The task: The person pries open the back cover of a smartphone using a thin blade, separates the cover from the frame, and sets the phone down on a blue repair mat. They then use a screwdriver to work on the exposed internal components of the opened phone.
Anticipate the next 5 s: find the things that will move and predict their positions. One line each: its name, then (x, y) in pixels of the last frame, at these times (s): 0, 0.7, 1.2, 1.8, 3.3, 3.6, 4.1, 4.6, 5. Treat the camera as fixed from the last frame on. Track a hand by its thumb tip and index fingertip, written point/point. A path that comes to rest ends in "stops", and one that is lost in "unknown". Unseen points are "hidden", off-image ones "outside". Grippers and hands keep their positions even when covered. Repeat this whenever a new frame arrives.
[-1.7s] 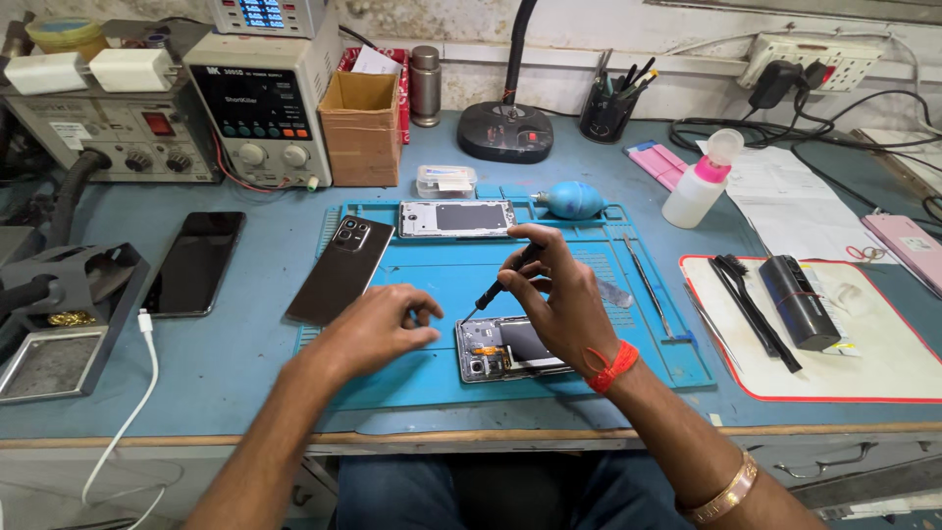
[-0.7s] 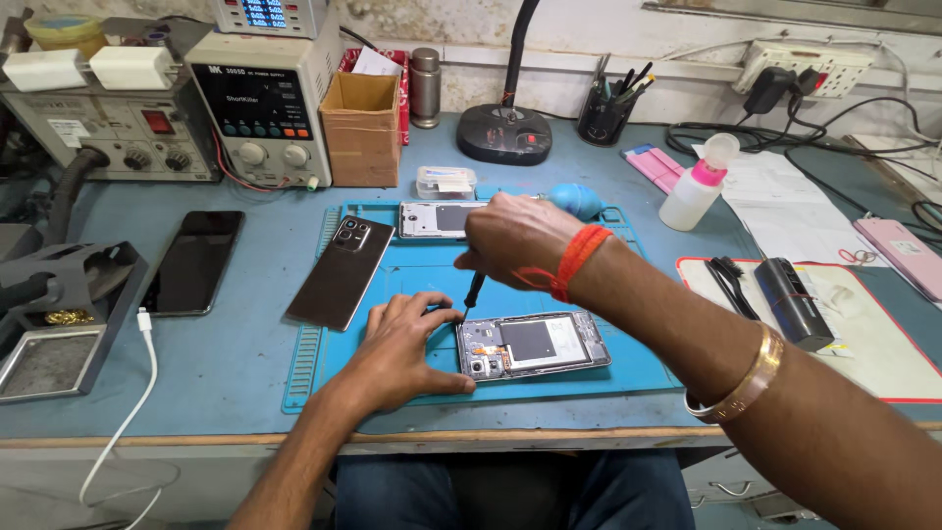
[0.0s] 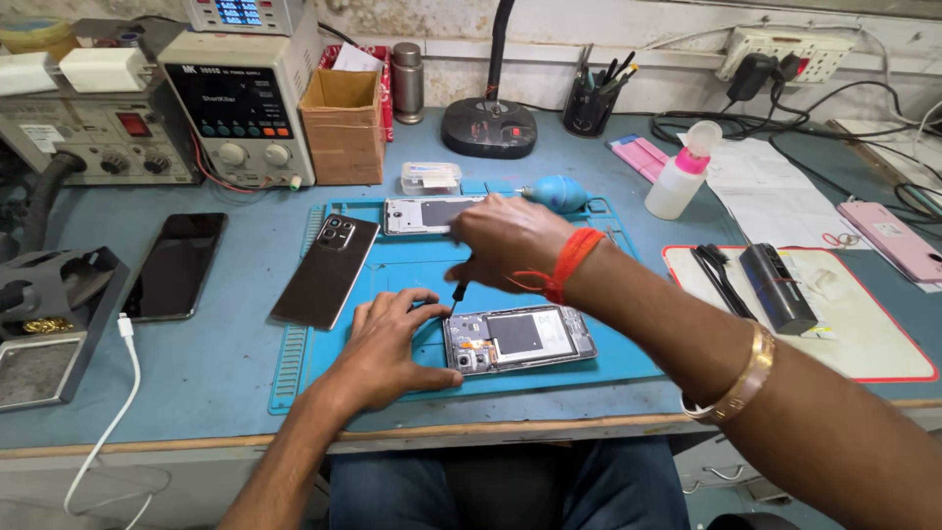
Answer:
black precision screwdriver: (464, 280) (459, 275) (461, 274) (466, 276) (464, 306) stops
right hand: (455, 272)/(476, 258) (456, 288)/(447, 264) (454, 278)/(455, 261) (472, 269)/(469, 265) (457, 294)/(481, 287) (454, 314)/(456, 287) (452, 302)/(465, 277) (447, 313)/(455, 309) (455, 323)/(450, 286)

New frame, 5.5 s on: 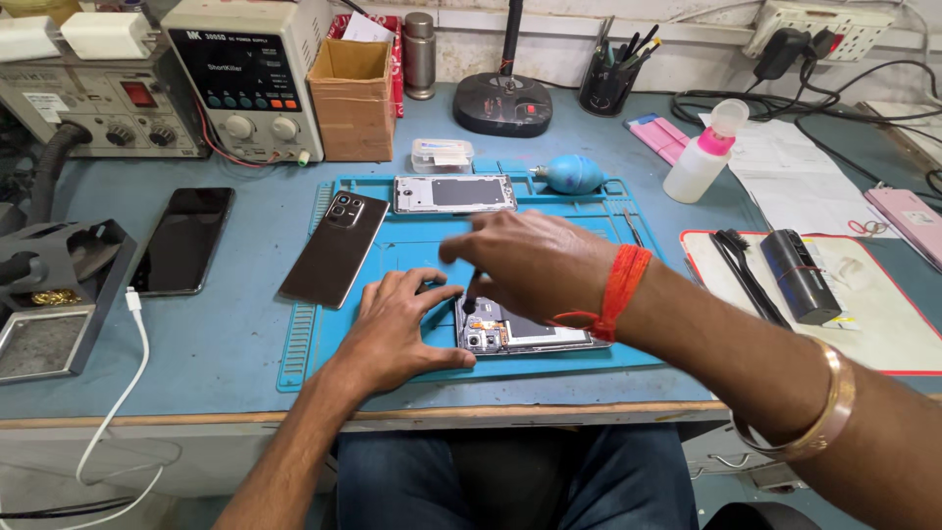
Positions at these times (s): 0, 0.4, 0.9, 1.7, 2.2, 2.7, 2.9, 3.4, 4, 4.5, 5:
black precision screwdriver: (474, 287) (475, 295) (478, 295) (495, 291) (495, 294) (495, 295) (498, 289) (498, 284) (493, 290) stops
left hand: (473, 372)/(454, 292) (470, 373)/(454, 293) (471, 372)/(460, 293) (467, 351)/(465, 303) (465, 368)/(465, 298) (464, 368)/(463, 294) (463, 365)/(462, 295) (458, 367)/(460, 294) stops
right hand: (469, 301)/(469, 271) (464, 300)/(471, 290) (485, 281)/(487, 281) (497, 283)/(495, 277) (496, 284)/(515, 282) (498, 292)/(513, 284) (491, 285)/(507, 271) (488, 297)/(491, 275) (484, 294)/(490, 278) (478, 298)/(478, 271) (474, 295)/(479, 278)

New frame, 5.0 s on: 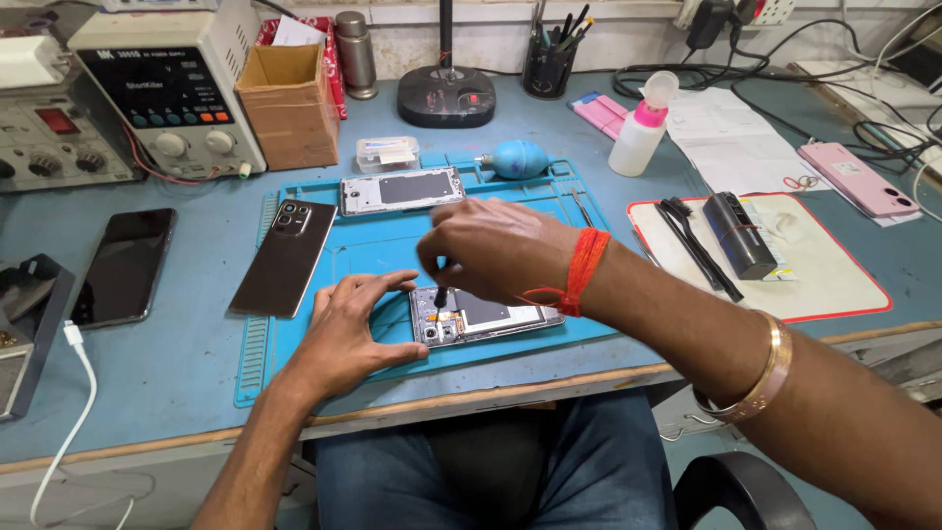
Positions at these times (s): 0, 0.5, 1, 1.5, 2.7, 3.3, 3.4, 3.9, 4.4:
left hand: (423, 361)/(411, 278) (424, 359)/(414, 277) (427, 360)/(415, 279) (430, 358)/(417, 281) (432, 359)/(426, 295) stops
right hand: (430, 289)/(435, 272) (438, 280)/(453, 270) (445, 276)/(453, 265) (441, 279)/(447, 263) (453, 288)/(458, 279) (450, 291)/(453, 281) (449, 290)/(455, 280) (444, 297)/(466, 283) (451, 298)/(456, 267)

